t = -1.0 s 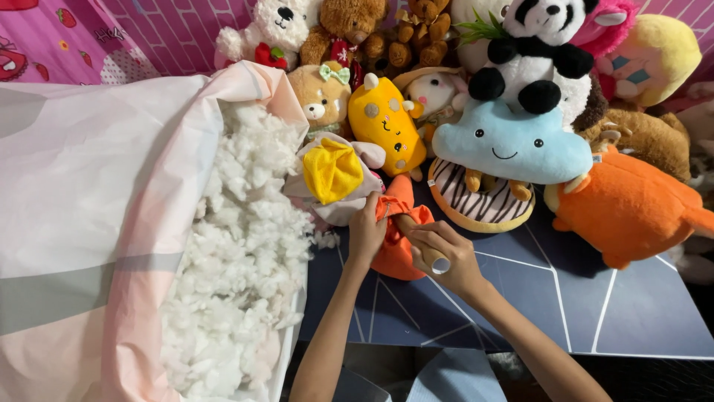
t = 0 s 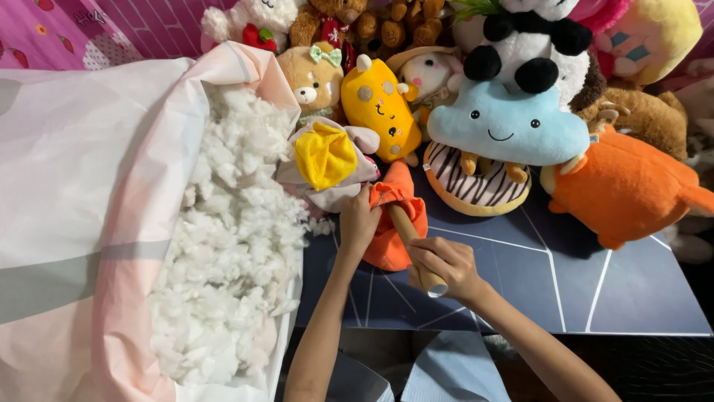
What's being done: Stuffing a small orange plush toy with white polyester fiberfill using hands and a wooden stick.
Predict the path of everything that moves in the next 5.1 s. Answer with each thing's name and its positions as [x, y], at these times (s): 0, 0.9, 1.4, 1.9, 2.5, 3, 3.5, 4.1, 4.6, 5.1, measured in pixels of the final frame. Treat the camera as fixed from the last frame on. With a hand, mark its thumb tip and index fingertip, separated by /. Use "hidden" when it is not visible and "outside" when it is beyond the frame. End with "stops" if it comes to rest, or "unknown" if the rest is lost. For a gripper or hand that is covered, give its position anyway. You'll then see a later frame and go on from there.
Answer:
wooden stick: [416, 248] [418, 234] [503, 263] [498, 223] stops
left hand: [374, 202]/[375, 192] [377, 198]/[385, 187] [391, 201]/[397, 183] [393, 211]/[398, 183] [353, 211]/[346, 182] [329, 255]/[297, 216] [302, 305]/[276, 266] [292, 316]/[254, 273] [274, 327]/[233, 288] [286, 310]/[255, 262]
right hand: [407, 261]/[409, 256] [403, 233]/[407, 230] [506, 273]/[502, 264] [458, 236]/[465, 219] [433, 247]/[430, 229] [392, 264]/[390, 240] [332, 271]/[316, 248] [314, 241]/[299, 237] [259, 239]/[269, 186] [285, 217]/[265, 197]

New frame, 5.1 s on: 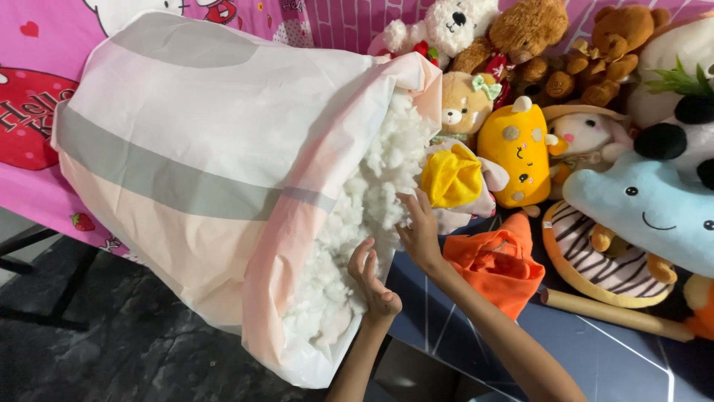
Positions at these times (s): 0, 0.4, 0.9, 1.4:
handful of white fiberfill: [389, 204] [430, 203] [601, 220] [573, 240]
left hand: [388, 305]/[375, 250] [413, 298]/[411, 238] [525, 221]/[529, 203] [506, 254]/[503, 226]
right hand: [401, 221]/[395, 197] [446, 234]/[442, 206] [606, 262]/[605, 229] [564, 262]/[582, 245]

